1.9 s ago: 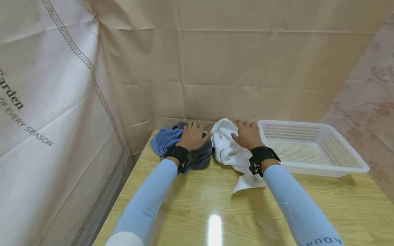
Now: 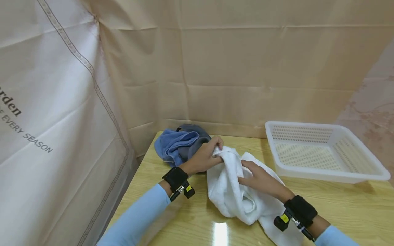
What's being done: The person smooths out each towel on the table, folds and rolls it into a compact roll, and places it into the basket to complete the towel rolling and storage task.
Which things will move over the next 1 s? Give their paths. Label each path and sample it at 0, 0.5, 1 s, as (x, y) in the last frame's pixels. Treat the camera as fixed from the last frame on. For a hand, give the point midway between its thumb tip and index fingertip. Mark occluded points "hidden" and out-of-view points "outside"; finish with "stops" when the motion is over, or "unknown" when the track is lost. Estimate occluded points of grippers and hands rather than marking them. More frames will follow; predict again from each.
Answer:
left hand: (224, 154) (216, 150) (202, 146)
right hand: (235, 173) (245, 171) (240, 193)

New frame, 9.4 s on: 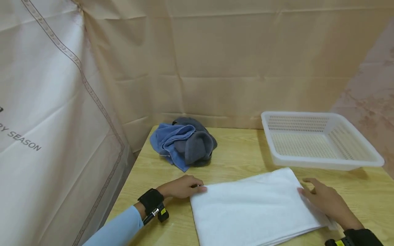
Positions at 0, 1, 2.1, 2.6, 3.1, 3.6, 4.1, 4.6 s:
white towel: (255, 210) (229, 205) (240, 183) (241, 185) (241, 179) stops
left hand: (202, 193) (176, 202) (221, 229) (218, 226) (219, 206) (220, 211) (221, 197) (222, 194)

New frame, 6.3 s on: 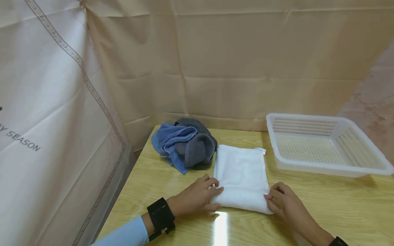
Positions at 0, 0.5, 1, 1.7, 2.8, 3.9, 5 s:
left hand: (223, 196) (221, 194) (221, 189) (220, 193) (220, 184) (221, 183) (222, 187)
right hand: (264, 200) (264, 202) (267, 196) (265, 199) (263, 194) stops

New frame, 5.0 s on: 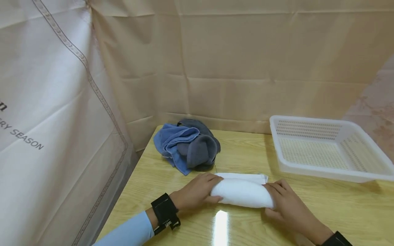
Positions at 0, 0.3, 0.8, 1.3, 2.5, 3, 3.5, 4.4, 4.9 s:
white towel: (243, 191) (243, 193) (241, 192) (241, 187) (238, 181) (238, 180) (261, 129) (270, 121) (281, 124)
left hand: (224, 189) (224, 186) (225, 182) (227, 187) (227, 180) (228, 176) (245, 162) (287, 167) (287, 168)
right hand: (264, 195) (261, 194) (260, 194) (256, 193) (249, 181) (250, 179) (275, 141) (283, 129) (292, 131)

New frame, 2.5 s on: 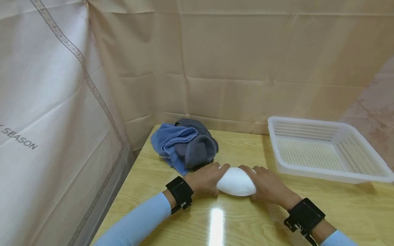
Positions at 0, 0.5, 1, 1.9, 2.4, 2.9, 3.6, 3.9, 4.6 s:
white towel: (236, 182) (236, 180) (260, 130) (269, 122) (280, 125) (289, 128) (293, 132) (293, 133) (290, 136)
left hand: (225, 181) (226, 177) (244, 163) (285, 168) stops
right hand: (247, 182) (248, 179) (274, 142) (282, 130) (290, 132) (298, 134) (302, 137) (301, 138) (299, 141)

